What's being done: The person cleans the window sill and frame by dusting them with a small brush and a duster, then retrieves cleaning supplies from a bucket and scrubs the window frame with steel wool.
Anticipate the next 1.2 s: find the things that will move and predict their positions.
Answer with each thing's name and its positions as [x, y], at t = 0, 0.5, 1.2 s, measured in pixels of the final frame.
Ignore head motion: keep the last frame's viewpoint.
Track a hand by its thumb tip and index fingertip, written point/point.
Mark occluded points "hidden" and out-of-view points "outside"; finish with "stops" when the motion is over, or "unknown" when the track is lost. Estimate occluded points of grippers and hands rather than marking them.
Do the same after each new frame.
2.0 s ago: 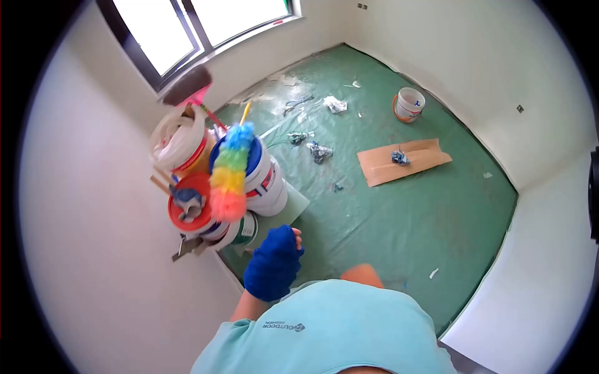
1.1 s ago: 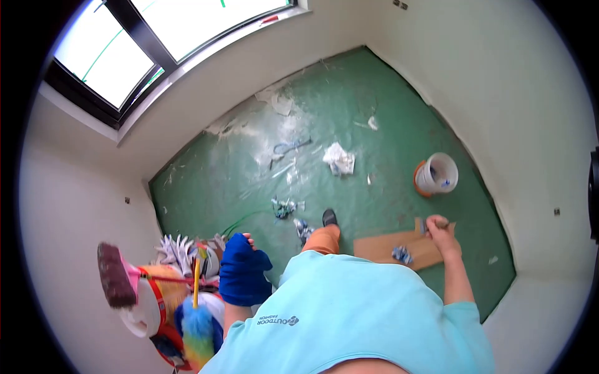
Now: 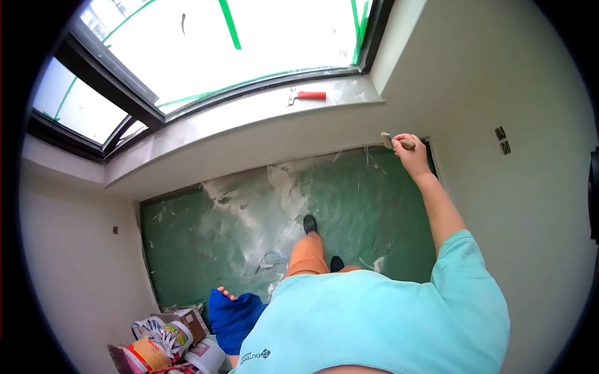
blue cloth: [233, 320] [223, 216] [242, 185]
small wooden-handled brush: [396, 142] [366, 69] [356, 62]
left hand: [212, 294]/[219, 287] [210, 198]/[217, 193] [223, 175]/[230, 170]
right hand: [395, 142]/[396, 140] [361, 67]/[364, 69] [355, 61]/[356, 64]

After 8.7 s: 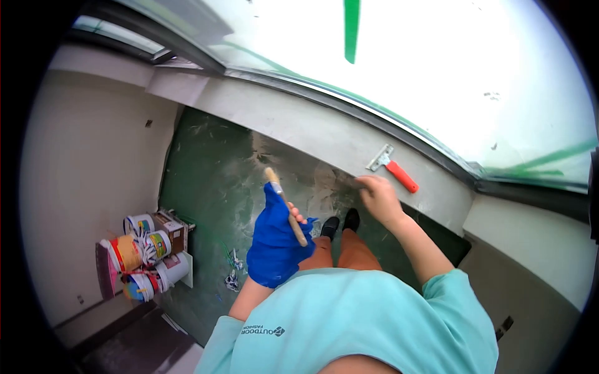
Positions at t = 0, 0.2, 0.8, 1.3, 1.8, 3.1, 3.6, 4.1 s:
blue cloth: hidden [277, 245] [212, 243] [158, 205] [151, 193] [177, 190] [200, 218] [277, 316]
small wooden-handled brush: hidden [294, 203] [378, 124] [231, 73] [217, 75] hidden [217, 228] hidden
red-handled scraper: [395, 170] [395, 170] [395, 170] [395, 170] [395, 170] [395, 170] [384, 173] [309, 307]
right hand: [359, 199]/[348, 183] [328, 221]/[312, 206] [368, 118]/[374, 118] [226, 72]/[232, 73] [218, 68]/[221, 70] [180, 176]/[176, 170] [389, 190]/[391, 187] [295, 324]/[312, 321]

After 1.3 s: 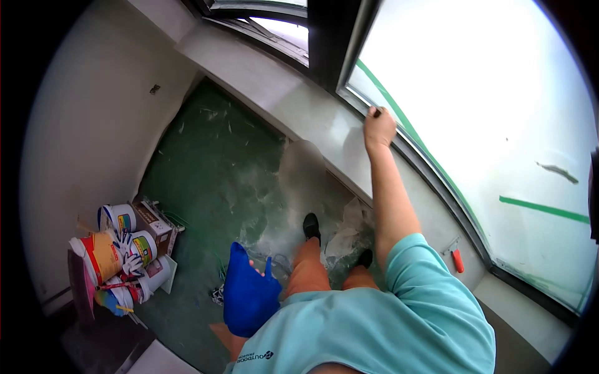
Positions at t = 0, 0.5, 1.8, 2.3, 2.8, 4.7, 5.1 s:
blue cloth: [249, 295] [219, 264] [262, 259] [339, 319] outside outside outside
small wooden-handled brush: [376, 114] [351, 102] hidden [349, 323] hidden outside outside
red-handled scraper: [456, 256] [456, 256] [456, 256] [451, 258] [401, 362] outside outside
rainbow duster with yellow handle: [109, 301] [109, 301] [109, 301] [109, 301] [109, 301] [109, 301] [119, 350]
left hand: [271, 273]/[256, 261] [240, 244]/[226, 230] [270, 237]/[274, 229] [351, 309]/[353, 300] [411, 370]/[404, 365] outside outside
right hand: [371, 109]/[376, 114] [360, 95]/[359, 98] [294, 255]/[287, 245] [452, 272]/[452, 270] outside/[399, 371] [125, 298]/[122, 294] [158, 355]/[155, 352]

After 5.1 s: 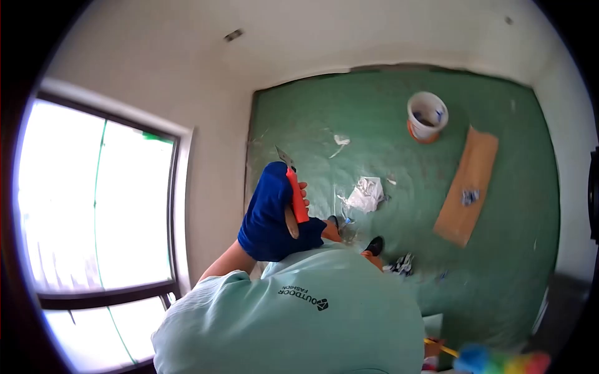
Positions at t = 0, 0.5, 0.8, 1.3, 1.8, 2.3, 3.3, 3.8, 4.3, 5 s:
blue cloth: [271, 220] [227, 224] [207, 205] [248, 223] [281, 195] [268, 207] [219, 210] [224, 220] [230, 331] [254, 373]
small wooden-handled brush: [290, 221] [231, 216] [212, 197] [244, 221] [278, 202] [265, 212] [219, 212] [223, 220] [228, 327] [251, 368]
red-handled scraper: [295, 187] [214, 189] [190, 171] [203, 204] [233, 208] [228, 229] [194, 240] [204, 251] [208, 348] outside
rainbow duster with yellow handle: [496, 362] [483, 129] [344, 92] [190, 121] [194, 221] [167, 174] [149, 237] [154, 255] [196, 352] outside
left hand: [291, 190]/[301, 188] [223, 200]/[227, 197] [214, 188]/[201, 189] [224, 233]/[229, 233] [271, 227]/[268, 226] [268, 238]/[261, 236] [230, 235]/[222, 237] [237, 245]/[230, 248] [239, 344]/[233, 341] outside
right hand: [452, 333]/[453, 336] [456, 168]/[463, 169] [370, 115]/[376, 111] [233, 119]/[226, 117] [210, 206]/[216, 208] [191, 140]/[185, 150] [165, 205]/[161, 216] [168, 217]/[165, 231] [196, 323]/[197, 333] [203, 356]/[206, 356]

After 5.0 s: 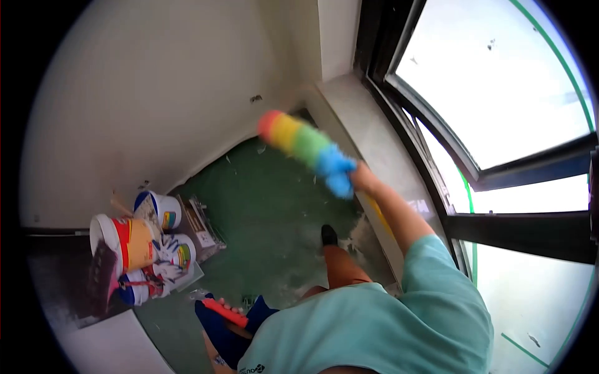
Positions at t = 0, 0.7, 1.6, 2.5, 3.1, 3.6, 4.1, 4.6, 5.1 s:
blue cloth: [228, 333] [200, 281] [199, 274] [189, 241] [178, 237] [151, 249] [198, 167] [196, 160] [162, 197]
small wooden-handled brush: [239, 330] [212, 276] [211, 271] [200, 245] [197, 243] [184, 262] [245, 192] [254, 169] [385, 75]
red-handled scraper: [219, 309] [196, 252] [197, 243] [197, 211] [196, 205] [173, 212] [261, 125] [248, 113] [176, 197]
rainbow duster with yellow handle: [307, 146] [368, 100] [368, 112] [445, 183] [361, 161] stops
left hand: [207, 310]/[220, 300] [186, 254]/[198, 240] [188, 244]/[200, 233] [188, 206]/[204, 203] [185, 207]/[203, 199] [184, 239]/[192, 199] [252, 176]/[254, 124] [245, 176]/[257, 142] [192, 200]/[187, 173]
right hand: [347, 174]/[342, 175] [374, 128]/[372, 127] [369, 148]/[367, 153] [439, 244]/[440, 233] [390, 225]/[385, 198] [376, 224]/[400, 199] [260, 214]/[244, 166] [239, 187]/[254, 169] [391, 102]/[386, 86]

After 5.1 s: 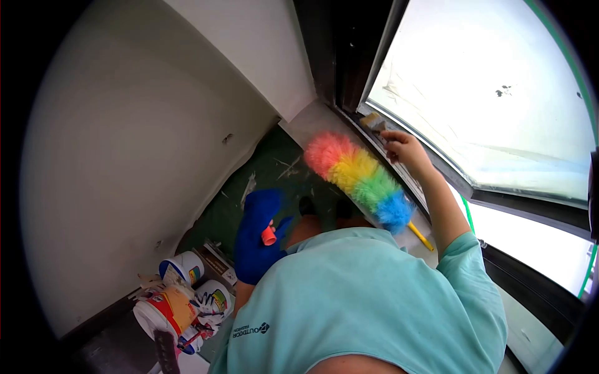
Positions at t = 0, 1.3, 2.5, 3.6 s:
blue cloth: [256, 237] [254, 252] [250, 241] [256, 238]
small wooden-handled brush: [380, 129] [414, 134] [402, 151] [446, 195]
red-handled scraper: [269, 235] [262, 245] [256, 241] [263, 238]
left hand: [282, 233]/[274, 216] [253, 238]/[260, 237] [241, 227]/[253, 226] [252, 222]/[266, 223]
right hand: [388, 146]/[381, 134] [409, 137]/[409, 136] [397, 154]/[397, 150] [442, 196]/[444, 196]

